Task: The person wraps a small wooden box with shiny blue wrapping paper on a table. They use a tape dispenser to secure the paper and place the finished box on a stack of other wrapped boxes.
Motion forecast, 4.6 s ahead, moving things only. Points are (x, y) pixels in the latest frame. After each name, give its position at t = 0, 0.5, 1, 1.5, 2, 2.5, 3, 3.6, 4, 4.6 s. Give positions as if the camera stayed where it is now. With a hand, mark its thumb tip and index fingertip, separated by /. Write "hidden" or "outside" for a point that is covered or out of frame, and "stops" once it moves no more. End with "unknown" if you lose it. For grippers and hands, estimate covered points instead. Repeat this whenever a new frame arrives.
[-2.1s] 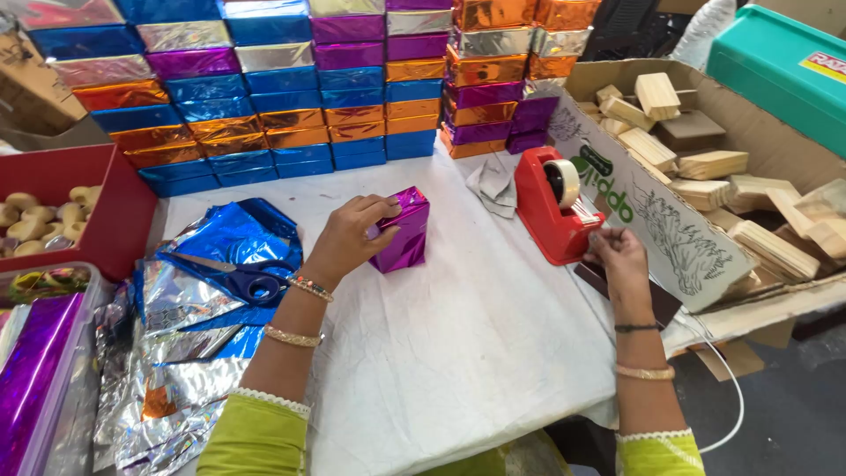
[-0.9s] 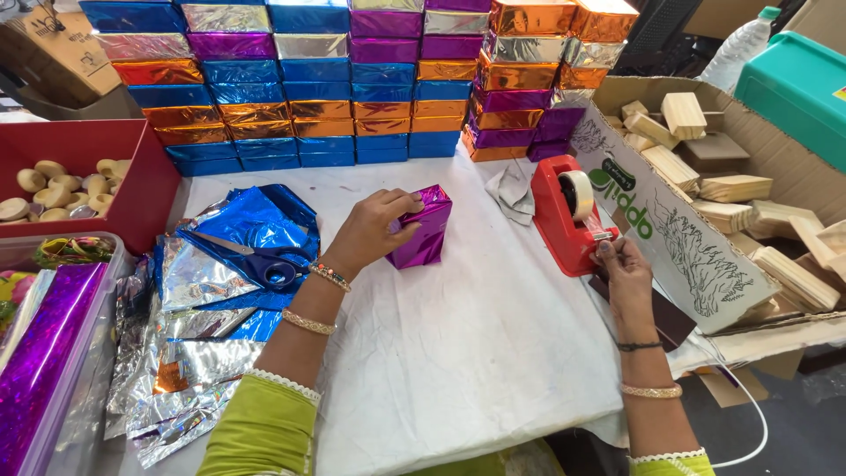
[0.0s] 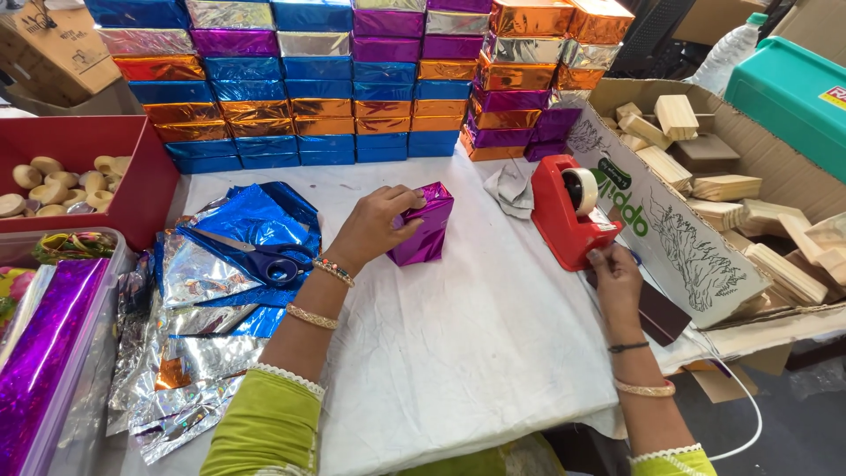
box wrapped in shiny purple foil: (422, 225) (424, 225) (419, 229) (420, 229) (422, 228) (425, 226) (421, 222) (423, 203) (429, 181) (421, 209)
left hand: (419, 223)/(421, 203) (420, 224)/(422, 204) (422, 223)/(416, 209) (420, 225)/(418, 209) (424, 226)/(423, 191) (423, 224)/(430, 201) (421, 220)/(425, 193) (407, 199)/(399, 173) (398, 194)/(379, 156) (417, 219)/(409, 185)
right hand: (595, 248)/(597, 259) (476, 196)/(483, 207) (426, 194)/(438, 195) (432, 201)/(448, 200) (435, 201)/(456, 200) (465, 174)/(464, 176) (441, 215)/(439, 196) (472, 204)/(464, 188) (452, 193)/(477, 141) (417, 214)/(401, 158)

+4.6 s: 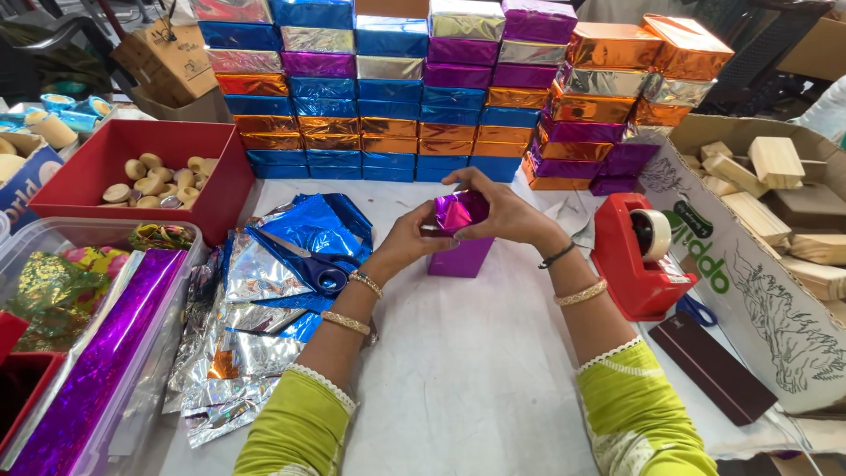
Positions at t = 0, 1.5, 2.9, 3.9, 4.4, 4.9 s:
box wrapped in shiny purple foil: (461, 235) (454, 232) (448, 231) (440, 237) (445, 238) (447, 239)
left hand: (457, 245)/(453, 210) (442, 223)/(438, 184) (448, 212)/(442, 180) (432, 204)/(422, 178) (428, 218)/(419, 216) (432, 223)/(438, 215)
right hand: (456, 241)/(446, 184) (453, 225)/(453, 179) (458, 208)/(465, 169) (452, 216)/(442, 196) (457, 222)/(443, 200) (453, 222)/(443, 191)

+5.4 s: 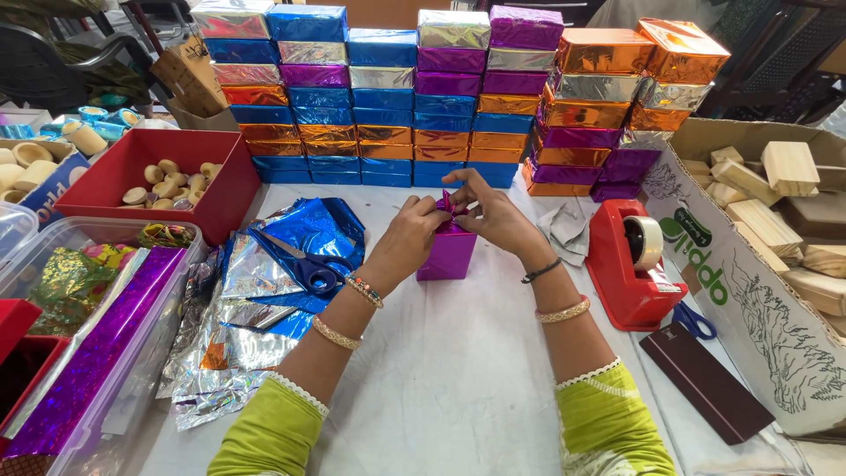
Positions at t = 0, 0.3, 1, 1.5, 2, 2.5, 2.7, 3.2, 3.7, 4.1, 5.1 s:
right hand: (455, 224)/(448, 184) (464, 210)/(460, 187) (464, 197)/(454, 185) (458, 192)/(453, 190) (452, 192)/(455, 190) (455, 208)/(456, 181) (458, 210)/(457, 183) (463, 216)/(455, 186) (462, 224)/(456, 200) (469, 226)/(462, 205) (470, 219)/(466, 214)

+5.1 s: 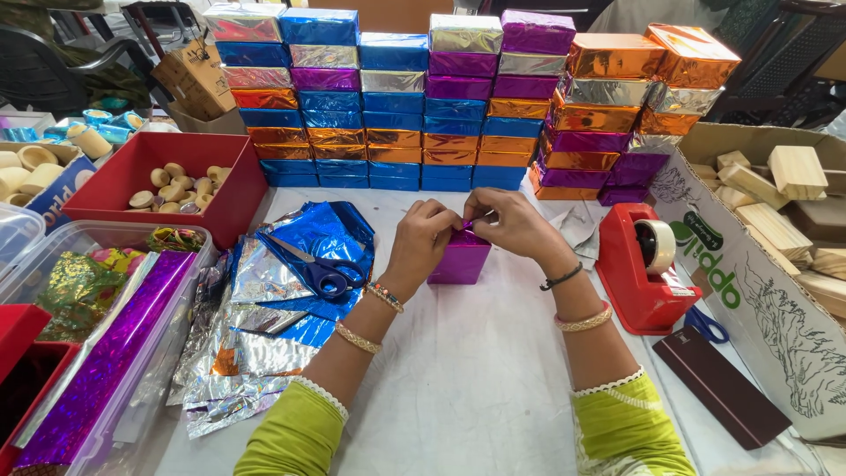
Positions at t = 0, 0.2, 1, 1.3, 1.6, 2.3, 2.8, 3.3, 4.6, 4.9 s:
left hand: (451, 225)/(458, 225) (451, 227)/(455, 225) (452, 225)/(455, 220) (451, 235)/(454, 232) (444, 241)/(453, 238) (449, 249)/(459, 226) stops
right hand: (475, 223)/(471, 218) (469, 229)/(468, 214) (474, 227)/(473, 219) (473, 241)/(472, 233) (473, 255)/(469, 241) (470, 244)/(471, 236) (582, 212)/(588, 206) (682, 288)/(696, 287) (697, 295)/(708, 294) (695, 300)/(701, 302)

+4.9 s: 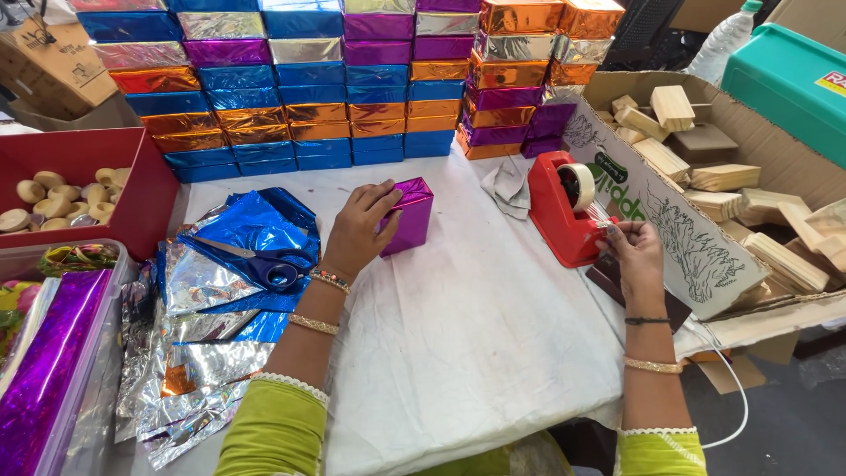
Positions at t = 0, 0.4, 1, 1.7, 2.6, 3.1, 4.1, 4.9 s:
box wrapped in shiny purple foil: (403, 217) (404, 217) (404, 218) (405, 215) (403, 219) (407, 217) (386, 193) (403, 198)
left hand: (397, 213)/(399, 192) (398, 213)/(399, 192) (399, 214)/(399, 193) (399, 211)/(398, 189) (400, 217)/(398, 192) (401, 217)/(408, 191) (411, 227)/(427, 212) (369, 192)/(368, 170)
right hand: (613, 226)/(618, 226) (615, 224)/(630, 220) (602, 234)/(623, 234) (541, 225)/(554, 221) (405, 194)/(403, 179) (417, 188)/(420, 172) (440, 165)/(402, 179) (466, 162)/(432, 170)

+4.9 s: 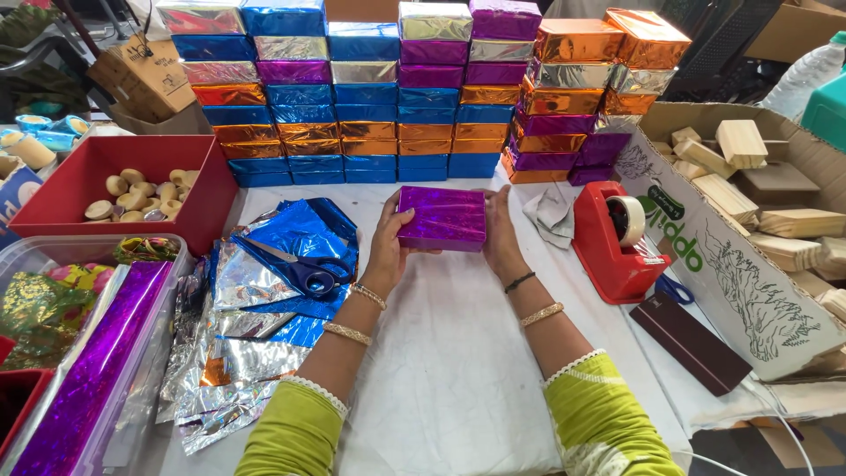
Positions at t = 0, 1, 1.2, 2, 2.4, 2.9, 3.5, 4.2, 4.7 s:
box wrapped in shiny purple foil: (442, 218) (443, 214) (442, 212) (534, 89) outside outside outside hidden hidden
left hand: (408, 210)/(410, 189) (413, 215)/(405, 187) (410, 214)/(404, 187) (404, 202)/(394, 184) (419, 226)/(414, 214) (426, 236)/(423, 223) (429, 238)/(428, 227) (425, 247)/(430, 240) (425, 247)/(431, 243)
right hand: (508, 188)/(473, 192) (506, 184)/(465, 174) (512, 185)/(479, 173) (549, 129)/(573, 95) (632, 16)/outside (613, 11)/outside (622, 15)/outside (751, 201)/(758, 193) (721, 222)/(716, 202)

